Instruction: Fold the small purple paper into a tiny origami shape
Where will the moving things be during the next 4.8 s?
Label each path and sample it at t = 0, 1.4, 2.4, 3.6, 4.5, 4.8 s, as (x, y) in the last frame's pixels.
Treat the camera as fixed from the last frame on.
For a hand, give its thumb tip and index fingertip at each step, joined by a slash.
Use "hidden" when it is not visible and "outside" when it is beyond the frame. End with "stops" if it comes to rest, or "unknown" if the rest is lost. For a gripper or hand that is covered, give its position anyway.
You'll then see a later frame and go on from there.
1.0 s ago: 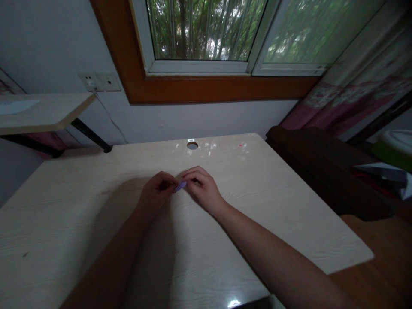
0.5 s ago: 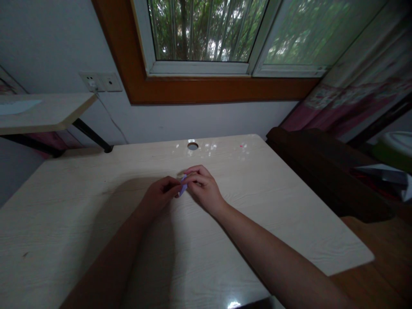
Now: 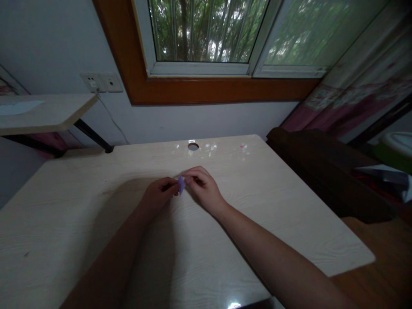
left hand: (180, 187)/(179, 190) (179, 183)/(178, 186) (179, 184)/(177, 186) stops
right hand: (187, 180)/(182, 177) (184, 184)/(182, 186) (182, 186)/(182, 183) stops

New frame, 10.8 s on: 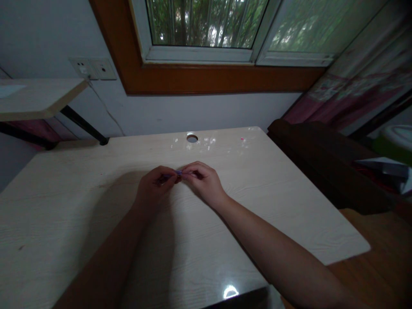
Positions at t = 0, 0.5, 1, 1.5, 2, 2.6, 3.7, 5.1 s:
left hand: (177, 178)/(175, 176) (176, 178)/(174, 176) (178, 179)/(172, 173) (178, 179)/(175, 175) (178, 176)/(174, 174) (178, 176)/(174, 175) (180, 178)/(176, 175) (184, 182)/(184, 181)

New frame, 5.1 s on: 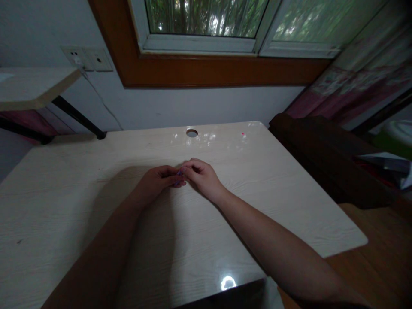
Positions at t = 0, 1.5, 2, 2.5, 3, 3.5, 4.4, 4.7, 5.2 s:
small folded purple paper: (180, 174) (176, 172) (176, 172) (177, 172) (179, 173) (179, 174) (176, 173) stops
left hand: (183, 177)/(183, 176) (178, 170)/(179, 173) (179, 170)/(181, 174) (179, 172)/(181, 176) (181, 174)/(183, 177) (180, 175)/(182, 181) (174, 169)/(170, 169) (178, 171)/(175, 165) (177, 172)/(175, 169)

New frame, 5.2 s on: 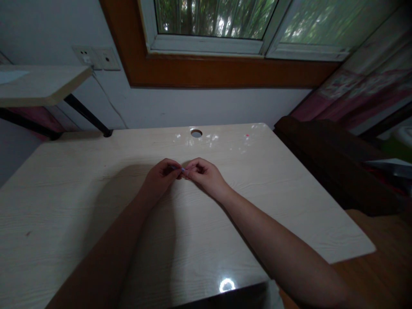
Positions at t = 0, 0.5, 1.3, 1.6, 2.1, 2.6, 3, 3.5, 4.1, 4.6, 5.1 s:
small folded purple paper: (181, 169) (182, 170) (183, 167) (184, 168) (184, 170) (183, 174) (183, 173) (182, 172) (182, 173) (181, 176) (181, 178)
left hand: (182, 171)/(179, 168) (180, 169)/(180, 167) (182, 170)/(178, 168) (183, 171)/(179, 170) (185, 172)/(181, 171) (185, 171)/(185, 174) (184, 170)/(183, 173) (182, 169)/(183, 173) (183, 171)/(183, 176) stops

